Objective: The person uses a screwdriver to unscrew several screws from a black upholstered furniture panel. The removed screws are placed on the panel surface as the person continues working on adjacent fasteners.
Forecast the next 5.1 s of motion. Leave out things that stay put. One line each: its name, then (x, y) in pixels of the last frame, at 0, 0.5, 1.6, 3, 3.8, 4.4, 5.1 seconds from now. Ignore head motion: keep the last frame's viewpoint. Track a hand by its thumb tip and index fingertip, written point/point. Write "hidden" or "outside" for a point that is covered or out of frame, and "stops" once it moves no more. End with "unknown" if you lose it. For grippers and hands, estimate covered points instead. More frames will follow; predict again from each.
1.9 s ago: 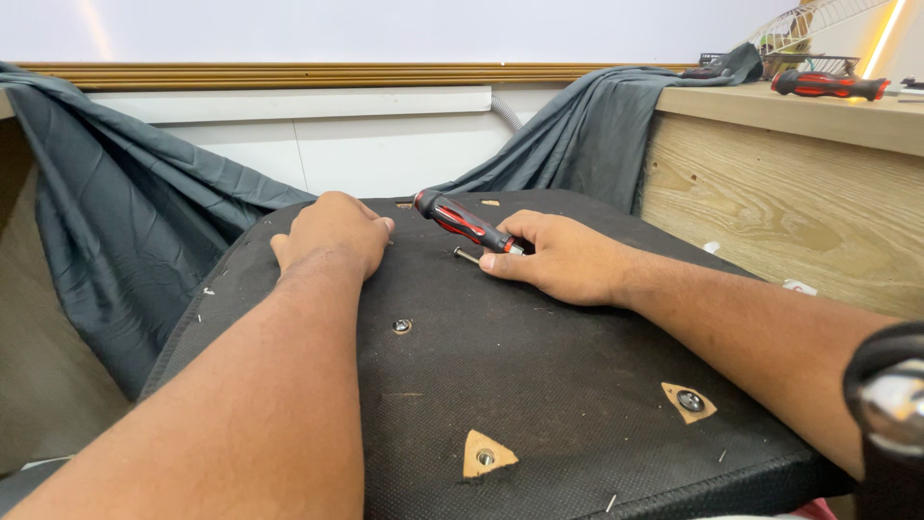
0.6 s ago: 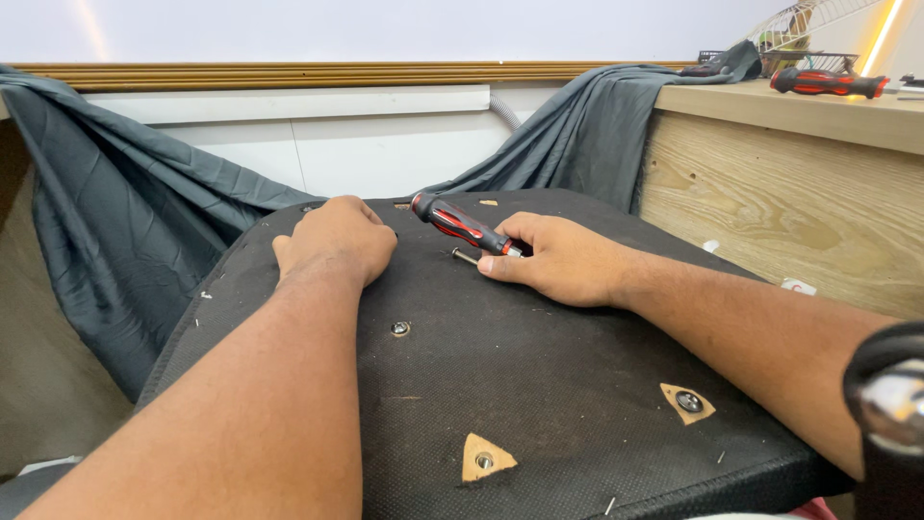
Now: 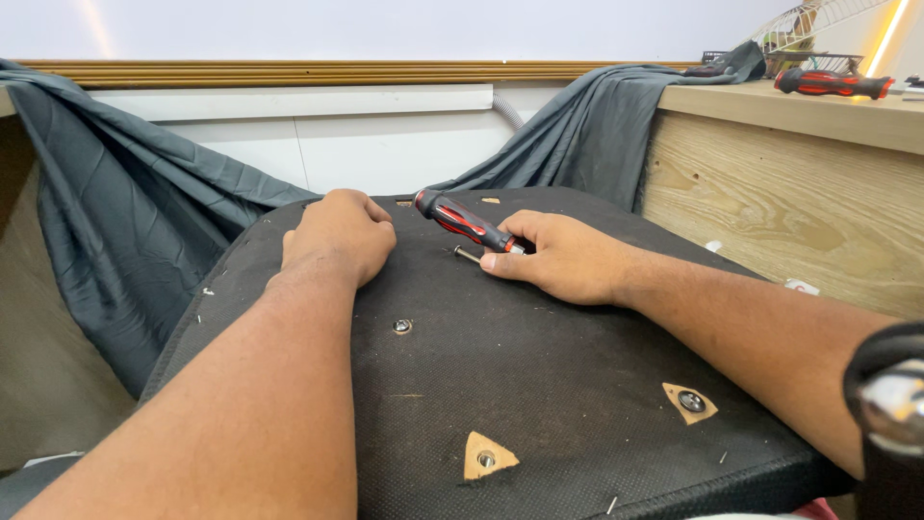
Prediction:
left hand: (377, 234)/(384, 228) (401, 238)/(382, 231) (392, 231)/(380, 222) (401, 241)/(375, 234) (395, 244)/(392, 236) (355, 218)/(351, 198) (394, 235)/(387, 227)

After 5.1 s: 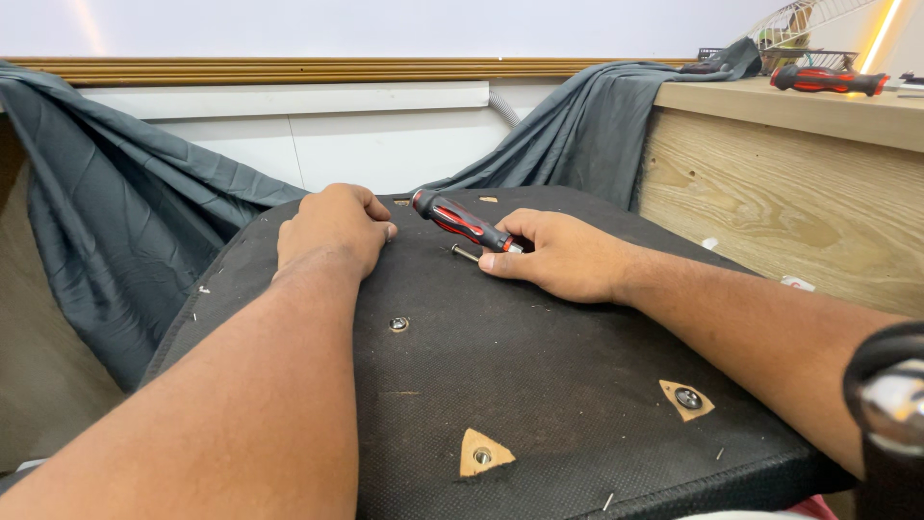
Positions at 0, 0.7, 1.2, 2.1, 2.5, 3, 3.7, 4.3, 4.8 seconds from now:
left hand: (391, 232)/(384, 225) (385, 232)/(381, 223) (387, 229)/(384, 229) (402, 230)/(363, 228) (380, 231)/(380, 224) (380, 223)/(369, 222) (385, 240)/(382, 220) (385, 221)/(372, 225) (391, 223)/(374, 227)

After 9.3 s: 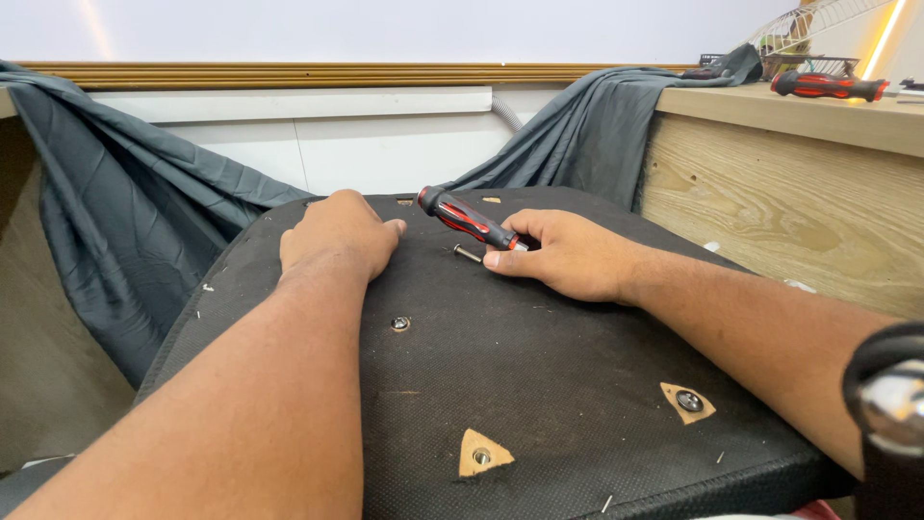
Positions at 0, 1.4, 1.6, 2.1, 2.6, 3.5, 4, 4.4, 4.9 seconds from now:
red and black screwdriver: (474, 221) (473, 220) (473, 222) (472, 222) (474, 222) (473, 223) (529, 164) (519, 174) (519, 175)
left hand: (394, 230)/(372, 228) (393, 228)/(394, 228) (398, 223)/(393, 226) (388, 221)/(377, 225) (396, 225)/(363, 228) (386, 226)/(385, 225) (436, 203)/(436, 203) (385, 247)/(391, 223) (446, 247)/(443, 249)
right hand: (488, 261)/(499, 264) (487, 261)/(501, 265) (486, 260)/(500, 266) (487, 261)/(501, 267) (486, 261)/(498, 265) (488, 263)/(501, 266) (521, 176)/(511, 202) (519, 180)/(506, 215) (518, 179)/(508, 214)

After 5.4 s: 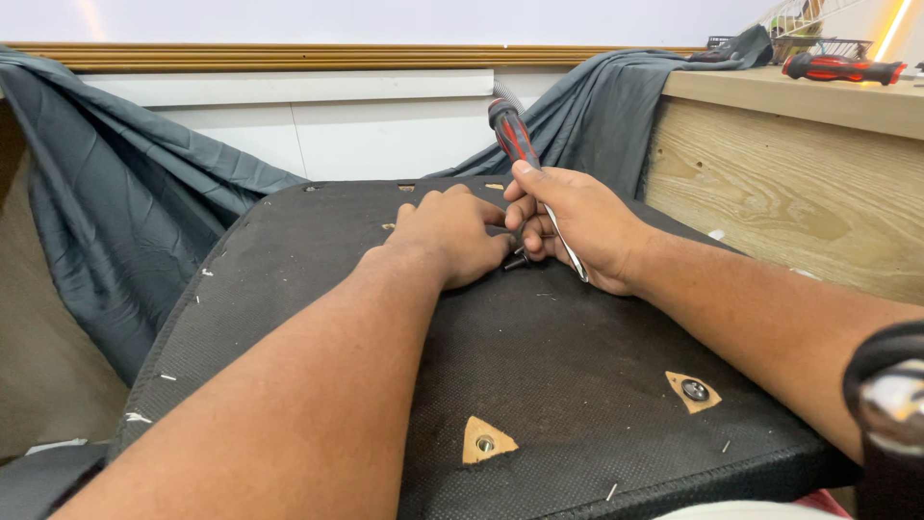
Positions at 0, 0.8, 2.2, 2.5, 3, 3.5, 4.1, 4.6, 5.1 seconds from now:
red and black screwdriver: (524, 160) (546, 156) (534, 158) (532, 158) (531, 158) (530, 155) (529, 154) (529, 155) (528, 161)
long silver screw: (474, 234) (486, 228) (394, 200) hidden hidden hidden hidden (392, 204) (389, 208)
left hand: (509, 246)/(507, 227) (479, 217)/(479, 220) (393, 214)/(394, 195) (393, 200)/(390, 204) (397, 206)/(365, 204) (399, 205)/(372, 203) (409, 209)/(383, 208) (402, 220)/(383, 209) (396, 214)/(367, 207)
right hand: (524, 165)/(513, 198) (545, 154)/(527, 190) (533, 156)/(517, 195) stops

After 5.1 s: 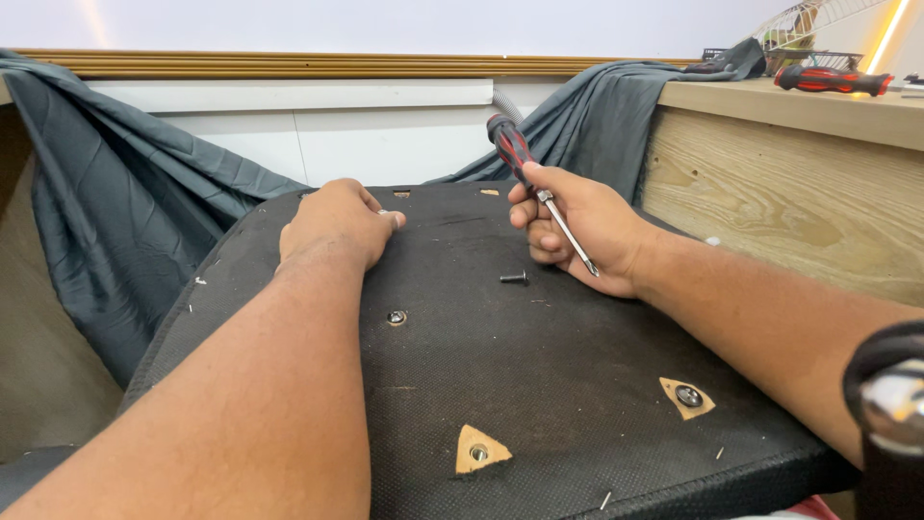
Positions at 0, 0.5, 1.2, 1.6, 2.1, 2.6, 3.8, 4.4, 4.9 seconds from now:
red and black screwdriver: (527, 170) (561, 129) (295, 65) (316, 93) (311, 100) (296, 102) (375, 95) (496, 84) (601, 151)
left hand: (397, 221)/(368, 214) (514, 239)/(519, 217) (374, 159)/(383, 163) (378, 181)/(383, 195) (374, 182)/(376, 192) (371, 177)/(362, 195) (410, 190)/(372, 204) (500, 164)/(481, 196) (506, 230)/(485, 213)
right hand: (532, 165)/(518, 198) (547, 148)/(526, 157) (477, 260)/(460, 251) (477, 258)/(462, 239) (479, 255)/(468, 239) (480, 248)/(469, 237) (480, 249)/(468, 236) (509, 165)/(478, 198) (539, 168)/(518, 193)

